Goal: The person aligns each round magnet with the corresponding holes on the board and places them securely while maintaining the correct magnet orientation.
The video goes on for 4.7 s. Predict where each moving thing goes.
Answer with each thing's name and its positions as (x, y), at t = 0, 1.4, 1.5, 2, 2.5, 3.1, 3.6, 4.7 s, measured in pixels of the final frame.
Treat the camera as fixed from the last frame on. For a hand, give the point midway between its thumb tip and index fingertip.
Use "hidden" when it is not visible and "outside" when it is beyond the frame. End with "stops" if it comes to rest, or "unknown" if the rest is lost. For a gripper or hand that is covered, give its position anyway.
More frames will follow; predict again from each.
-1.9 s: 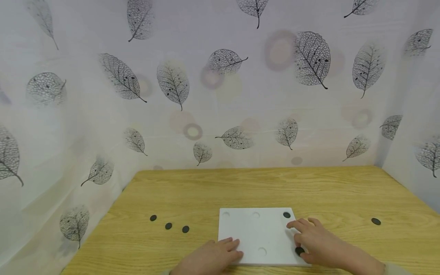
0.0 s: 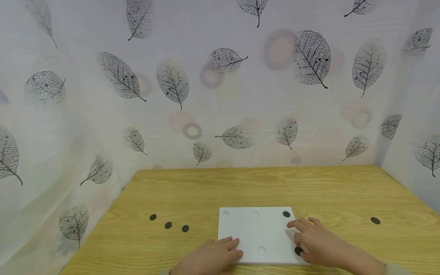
right hand: (300, 258) (307, 250) (309, 248) (322, 240) (334, 236) (352, 231) (361, 226) (373, 221)

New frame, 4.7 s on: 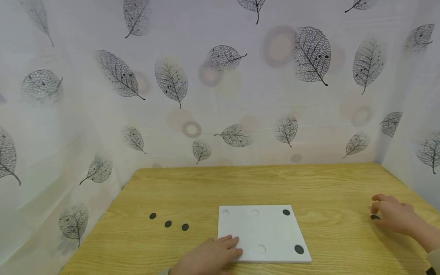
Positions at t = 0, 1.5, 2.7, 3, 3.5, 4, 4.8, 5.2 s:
round black magnet: (375, 218) (374, 219) (338, 220) (329, 224) (322, 227) (317, 229) (303, 228) (296, 229)
right hand: (373, 219) (375, 220) (338, 223) (330, 227) (323, 232) (318, 233) (305, 233) (297, 234)

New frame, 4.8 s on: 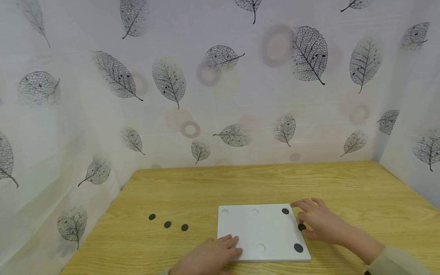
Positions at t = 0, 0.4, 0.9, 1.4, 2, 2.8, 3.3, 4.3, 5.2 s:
round black magnet: (302, 227) (295, 227) (290, 229) (283, 230) (274, 232) (266, 237) (263, 242) (261, 247) (261, 247)
right hand: (304, 232) (296, 232) (292, 235) (285, 234) (275, 236) (267, 241) (265, 246) (263, 251) (263, 251)

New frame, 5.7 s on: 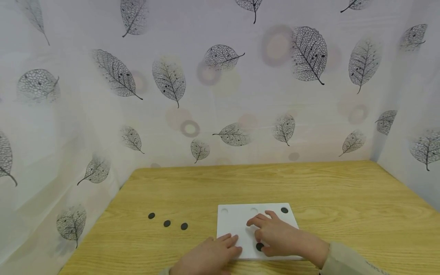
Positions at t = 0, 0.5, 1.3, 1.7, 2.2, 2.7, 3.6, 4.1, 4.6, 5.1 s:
right hand: (262, 250) (260, 239) (263, 235) (269, 237) (284, 243) (288, 247) (289, 261) (291, 266) stops

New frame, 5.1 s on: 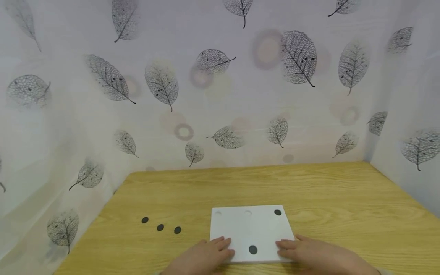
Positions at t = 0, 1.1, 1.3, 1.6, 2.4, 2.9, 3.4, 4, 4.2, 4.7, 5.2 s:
left hand: (231, 270) (236, 254) (236, 254) (236, 254) (219, 251) (201, 244) (189, 243) (183, 243) (182, 242) (179, 237) (178, 236)

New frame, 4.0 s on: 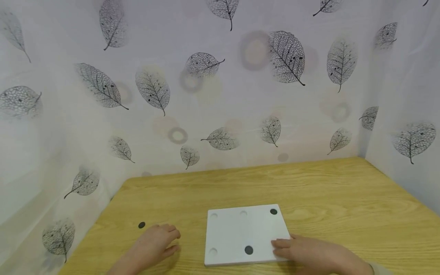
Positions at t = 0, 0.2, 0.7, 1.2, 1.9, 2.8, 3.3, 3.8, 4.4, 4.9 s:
left hand: (178, 246) (176, 245) (174, 240) stops

